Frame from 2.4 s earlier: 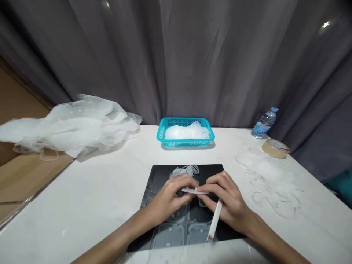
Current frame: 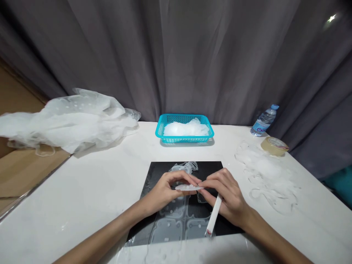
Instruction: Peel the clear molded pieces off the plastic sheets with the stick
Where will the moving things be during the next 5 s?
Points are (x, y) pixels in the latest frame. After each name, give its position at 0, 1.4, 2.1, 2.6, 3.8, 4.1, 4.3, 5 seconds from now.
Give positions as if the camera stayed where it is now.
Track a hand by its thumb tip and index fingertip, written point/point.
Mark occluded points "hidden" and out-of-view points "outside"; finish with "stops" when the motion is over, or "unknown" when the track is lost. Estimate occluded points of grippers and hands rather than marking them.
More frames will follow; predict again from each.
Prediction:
white stick tool: (216, 210) (217, 207) (218, 202) (210, 195) (209, 182) (201, 187) (203, 196) (202, 213)
clear molded piece: (189, 188) (192, 187) (194, 184) (177, 119) hidden hidden hidden hidden
left hand: (196, 193)/(196, 189) (197, 187)/(200, 186) (196, 187)/(198, 185) (176, 123)/(176, 113) (178, 204)/(180, 182) (179, 207)/(181, 179) (180, 206)/(180, 176) (180, 207)/(180, 172)
right hand: (204, 187)/(201, 187) (199, 194)/(200, 188) (204, 187)/(202, 186) (203, 176)/(200, 178) (208, 164)/(190, 178) (179, 193)/(183, 192) (180, 198)/(182, 199) (184, 200)/(181, 205)

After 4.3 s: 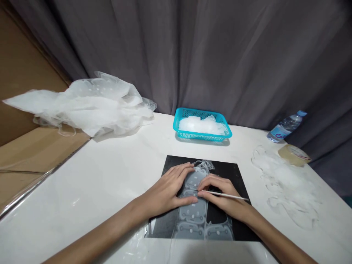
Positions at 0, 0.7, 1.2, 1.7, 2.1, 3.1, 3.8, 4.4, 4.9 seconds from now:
white stick tool: (224, 195) (222, 212) (246, 165) (257, 170) (240, 184) (251, 202) (258, 210) (261, 205) (258, 201)
clear molded piece: (195, 180) (195, 180) (221, 153) (221, 164) (208, 192) (207, 179) (211, 189) (213, 192) (213, 193)
clear molded plastic sheet: (205, 209) (205, 209) (207, 211) (213, 223) stops
left hand: (198, 201)/(198, 171) (197, 202)/(197, 167) (196, 200)/(189, 160) (186, 192)/(193, 169) (202, 187)/(203, 181) (197, 174)/(199, 179) (199, 180)/(199, 188) (200, 183)/(203, 192) (200, 183)/(203, 192)
right hand: (199, 193)/(200, 194) (202, 195)/(199, 200) (234, 145)/(228, 149) (235, 160)/(227, 161) (222, 179)/(213, 183) (222, 182)/(217, 188) (223, 189)/(220, 192) (228, 184)/(220, 192) (228, 181)/(220, 192)

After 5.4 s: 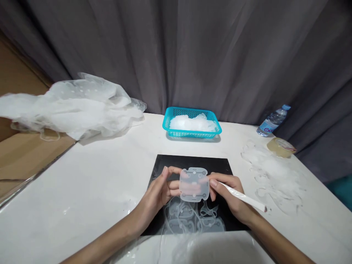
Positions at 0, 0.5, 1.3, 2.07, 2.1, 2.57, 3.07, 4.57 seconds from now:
white stick tool: (239, 195) (239, 195) (240, 205) (243, 220) (243, 220) (227, 176) (220, 162) (205, 132)
clear molded piece: (194, 185) (194, 184) (193, 190) (195, 194) (195, 194) (199, 163) hidden (187, 190)
clear molded plastic sheet: (194, 219) (194, 219) (194, 219) (194, 219) (194, 219) (194, 219) (190, 213) (193, 199)
left hand: (169, 166)/(186, 174) (169, 167)/(184, 176) (189, 185)/(189, 188) (189, 196)/(195, 196) (189, 196)/(196, 196) (178, 208)/(169, 202) (170, 253)/(160, 234) (190, 212)/(194, 179)
right hand: (211, 180)/(202, 190) (211, 180)/(208, 198) (206, 188)/(198, 188) (209, 195)/(200, 191) (209, 195)/(200, 192) (208, 153)/(204, 154) (206, 148)/(200, 150) (198, 122)/(197, 122)

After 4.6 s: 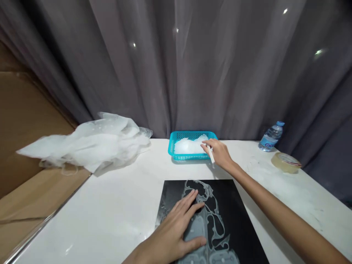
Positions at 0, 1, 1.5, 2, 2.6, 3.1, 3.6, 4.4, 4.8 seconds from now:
white stick tool: (211, 154) (235, 198) (237, 194) (239, 193) (237, 237) (229, 234) (229, 240) (237, 257) (233, 250)
clear molded piece: (195, 227) (195, 227) (195, 227) (195, 227) (195, 227) (195, 227) (195, 227) (195, 227) (199, 217)
clear molded plastic sheet: (205, 227) (212, 225) (209, 224) (214, 223) (213, 228) stops
left hand: (204, 244)/(205, 204) (204, 245)/(205, 203) (199, 230)/(201, 204) (201, 240)/(202, 211) (205, 243)/(207, 216) (205, 244)/(207, 215) (205, 244)/(205, 213) (205, 244)/(207, 212) (204, 243)/(199, 193)
right hand: (203, 145)/(201, 145) (229, 183)/(227, 186) (228, 180)/(228, 183) (228, 177)/(228, 179) (214, 230)/(214, 230) (208, 233)/(207, 235) (206, 233)/(207, 234) (207, 234)/(205, 234) (204, 232)/(198, 227)

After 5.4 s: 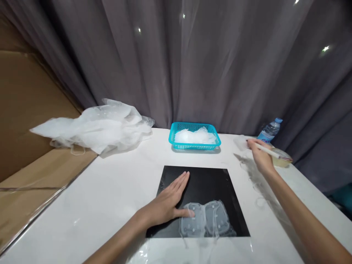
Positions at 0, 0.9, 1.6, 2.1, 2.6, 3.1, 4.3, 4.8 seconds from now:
white stick tool: (228, 210) (245, 187) (244, 220) (241, 227) (243, 240) (235, 228) (230, 222) (229, 225)
clear molded piece: (194, 194) (198, 199) (202, 198) (203, 202) (204, 201) (201, 202) stops
left hand: (193, 214)/(190, 173) (197, 193)/(193, 196) (197, 200)/(198, 200) (200, 211)/(203, 205) (198, 210)/(203, 208) (198, 207)/(199, 205) (197, 202)/(199, 204) (197, 202)/(197, 203)

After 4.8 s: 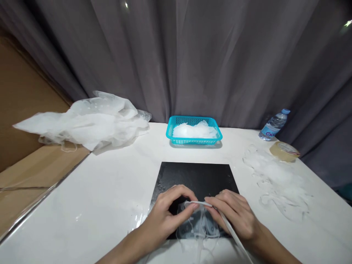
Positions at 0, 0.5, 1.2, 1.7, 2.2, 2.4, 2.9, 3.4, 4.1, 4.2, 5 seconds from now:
white stick tool: (232, 232) (231, 228) (232, 232) (236, 230) (239, 234) (240, 235) (233, 232) (236, 237) (237, 234) (236, 232) (237, 235)
clear molded piece: (199, 203) (201, 201) (203, 209) (202, 201) (202, 202) (203, 202) (201, 203) stops
right hand: (211, 205)/(206, 201) (212, 201)/(210, 194) (209, 206)/(208, 199) (214, 203)/(210, 200) (215, 204)/(210, 199) (217, 204)/(210, 200) (212, 207)/(208, 199) (212, 208)/(206, 204) (209, 207)/(207, 201) (209, 207)/(207, 200) (209, 207)/(206, 203)

